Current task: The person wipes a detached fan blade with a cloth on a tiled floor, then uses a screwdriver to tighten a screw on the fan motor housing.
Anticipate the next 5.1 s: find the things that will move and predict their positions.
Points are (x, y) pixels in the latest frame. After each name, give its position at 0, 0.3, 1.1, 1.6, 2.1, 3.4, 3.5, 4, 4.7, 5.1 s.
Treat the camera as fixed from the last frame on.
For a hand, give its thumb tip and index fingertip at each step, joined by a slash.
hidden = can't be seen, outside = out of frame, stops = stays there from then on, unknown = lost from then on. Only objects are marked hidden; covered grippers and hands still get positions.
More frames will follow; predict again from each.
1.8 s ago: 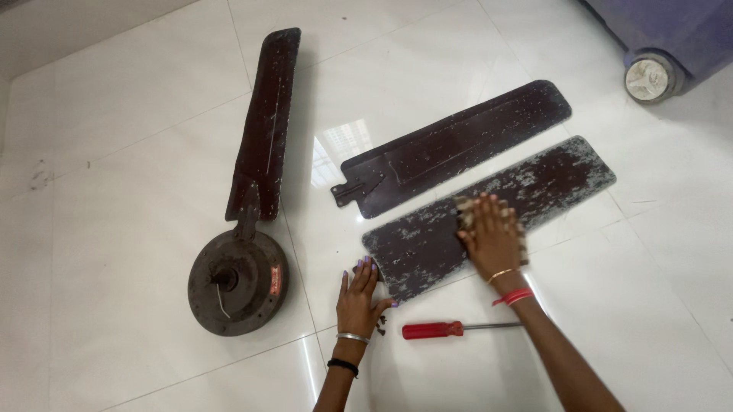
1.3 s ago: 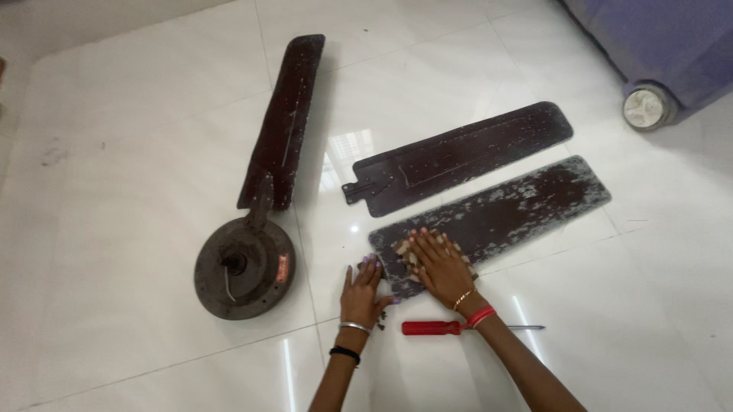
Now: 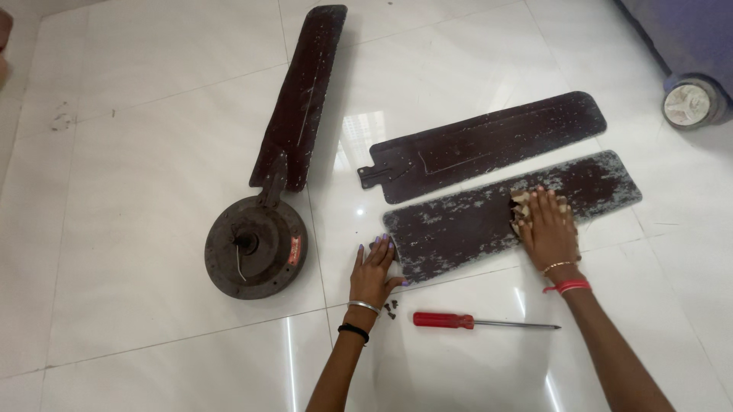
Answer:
brown and beige striped cloth: (542, 219) (430, 268) (501, 192) (455, 227) (542, 194) (500, 217) (549, 200) (536, 199) (508, 233) (455, 255)
left hand: (408, 284)/(392, 244) (403, 283)/(394, 248) (416, 292)/(392, 243) (421, 283)/(391, 242) (418, 286)/(389, 238) (415, 286)/(392, 237) (414, 287)/(392, 238) (412, 290)/(394, 241) (391, 284)/(396, 244) (391, 279)/(392, 245)
right hand: (522, 221)/(533, 192) (415, 275)/(413, 243) (486, 190)/(487, 164) (437, 226)/(443, 198) (525, 194)/(529, 167) (482, 221)/(477, 193) (530, 202)/(530, 175) (523, 188)/(544, 169) (492, 238)/(494, 209) (434, 257)/(441, 226)

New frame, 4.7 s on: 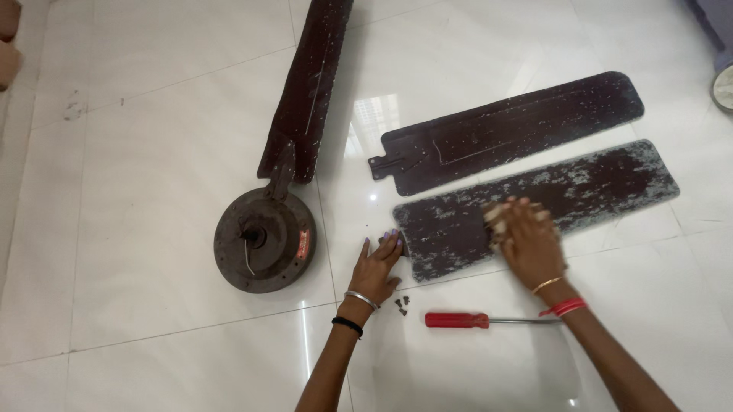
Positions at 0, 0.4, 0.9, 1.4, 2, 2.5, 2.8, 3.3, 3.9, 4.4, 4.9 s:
brown and beige striped cloth: (521, 230) (463, 253) (478, 243) (469, 219) (561, 191) (612, 181) (465, 228) (599, 197) (563, 216) (465, 225) (640, 169)
left hand: (397, 282)/(401, 241) (397, 277)/(398, 242) (393, 273)/(398, 246) (392, 268)/(397, 242) (426, 288)/(391, 242) stops
right hand: (503, 236)/(507, 204) (441, 255)/(449, 223) (462, 253)/(463, 221) (454, 220)/(455, 191) (540, 188)/(545, 158) (591, 170)/(613, 147) (453, 229)/(459, 196) (577, 204)/(588, 172) (541, 210)/(561, 183) (455, 228)/(457, 195) (618, 160)/(647, 139)

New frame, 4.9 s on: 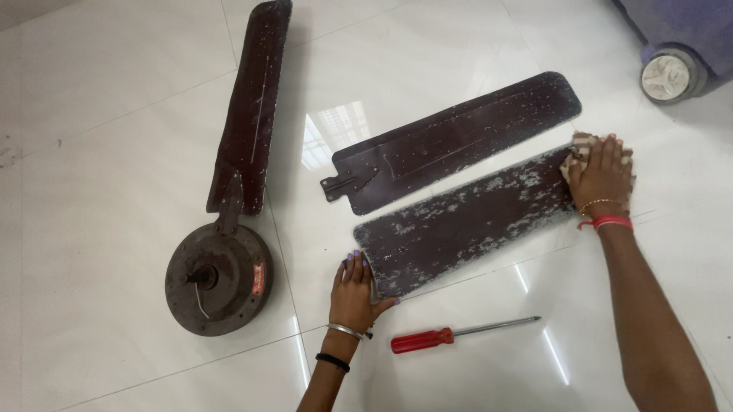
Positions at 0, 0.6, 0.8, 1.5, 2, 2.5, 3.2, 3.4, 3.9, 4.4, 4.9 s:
brown and beige striped cloth: (599, 168) (404, 268) (476, 226) (413, 235) (441, 262) (481, 238) (408, 239) (478, 210) (591, 173) (445, 255) (609, 179)
right hand: (577, 161)/(602, 138) (384, 278)/(378, 242) (458, 230)/(462, 196) (396, 244)/(387, 216) (423, 266)/(422, 233) (463, 247)/(463, 213) (387, 248)/(380, 218) (458, 212)/(456, 183) (572, 162)/(593, 140) (419, 266)/(422, 230) (589, 171)/(617, 150)

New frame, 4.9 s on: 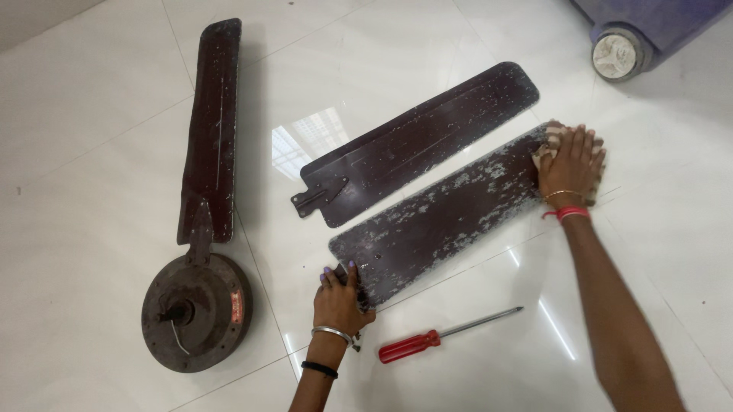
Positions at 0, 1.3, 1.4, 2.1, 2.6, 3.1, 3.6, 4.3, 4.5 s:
brown and beige striped cloth: (569, 159) (541, 173) (479, 200) (464, 214) (380, 258) (385, 285) (471, 226) (466, 204) (483, 190)
left hand: (373, 315)/(349, 261) (374, 315)/(348, 262) (373, 315)/(348, 264) (351, 312)/(343, 279) (350, 302)/(344, 275) (353, 308)/(342, 277) (346, 303)/(342, 279) (362, 307)/(340, 279) (381, 293)/(353, 259)
right hand: (550, 153)/(573, 129) (519, 166)/(535, 139) (457, 202)/(465, 171) (442, 217)/(445, 185) (363, 270)/(353, 240) (371, 302)/(368, 267) (447, 225)/(456, 196) (447, 206)/(443, 178) (459, 192)/(461, 162)

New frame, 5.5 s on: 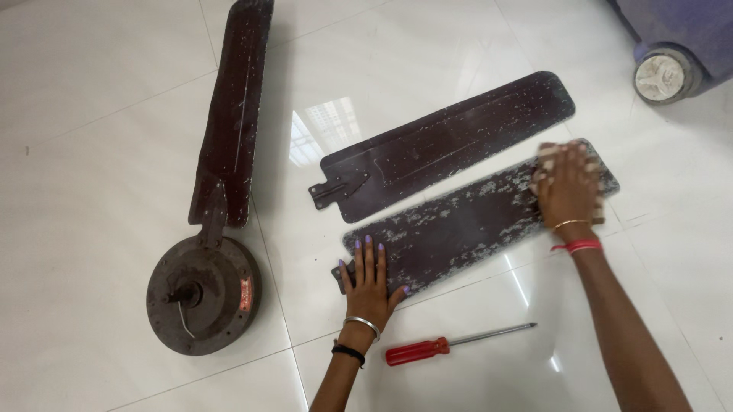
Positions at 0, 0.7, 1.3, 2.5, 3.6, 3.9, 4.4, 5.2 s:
brown and beige striped cloth: (568, 180) (559, 182) (409, 253) (383, 284) (388, 300) (373, 257) (386, 271) (376, 267)
left hand: (407, 286)/(379, 247) (412, 288)/(382, 243) (415, 306)/(382, 253) (376, 332)/(336, 278) (370, 327)/(339, 280) (377, 330)/(338, 281) (371, 325)/(339, 279) (371, 328)/(338, 281)
right hand: (547, 174)/(564, 145) (537, 176)/(546, 148) (400, 254)/(398, 223) (362, 299)/(351, 265) (364, 314)/(355, 280) (350, 263)/(343, 232) (360, 280)/(356, 246) (356, 282)/(342, 253)

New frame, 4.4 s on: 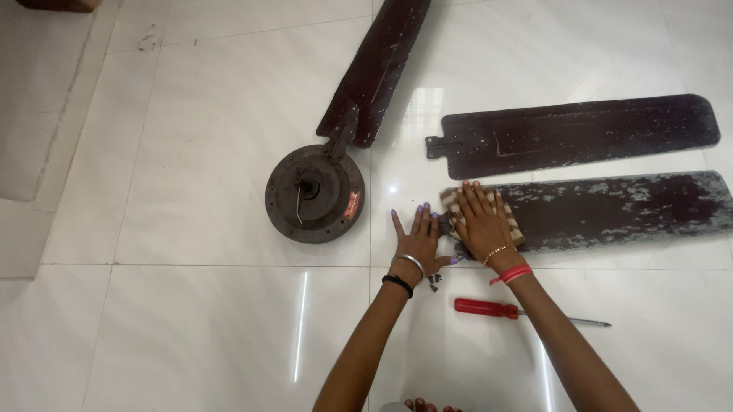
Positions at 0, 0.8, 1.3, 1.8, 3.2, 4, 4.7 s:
brown and beige striped cloth: (482, 219) (475, 212) (486, 218) (484, 213) (480, 228) (527, 225) (719, 189)
left hand: (454, 261)/(434, 214) (453, 265)/(432, 217) (454, 264)/(434, 215) (456, 263)/(435, 215) (458, 262)/(434, 214) (477, 264)/(449, 204) (499, 256)/(485, 208)
right hand: (454, 220)/(460, 189) (451, 220)/(446, 191) (450, 227)/(450, 202) (448, 224)/(448, 196) (448, 236)/(444, 207) (496, 227)/(500, 196) (692, 175)/(711, 152)

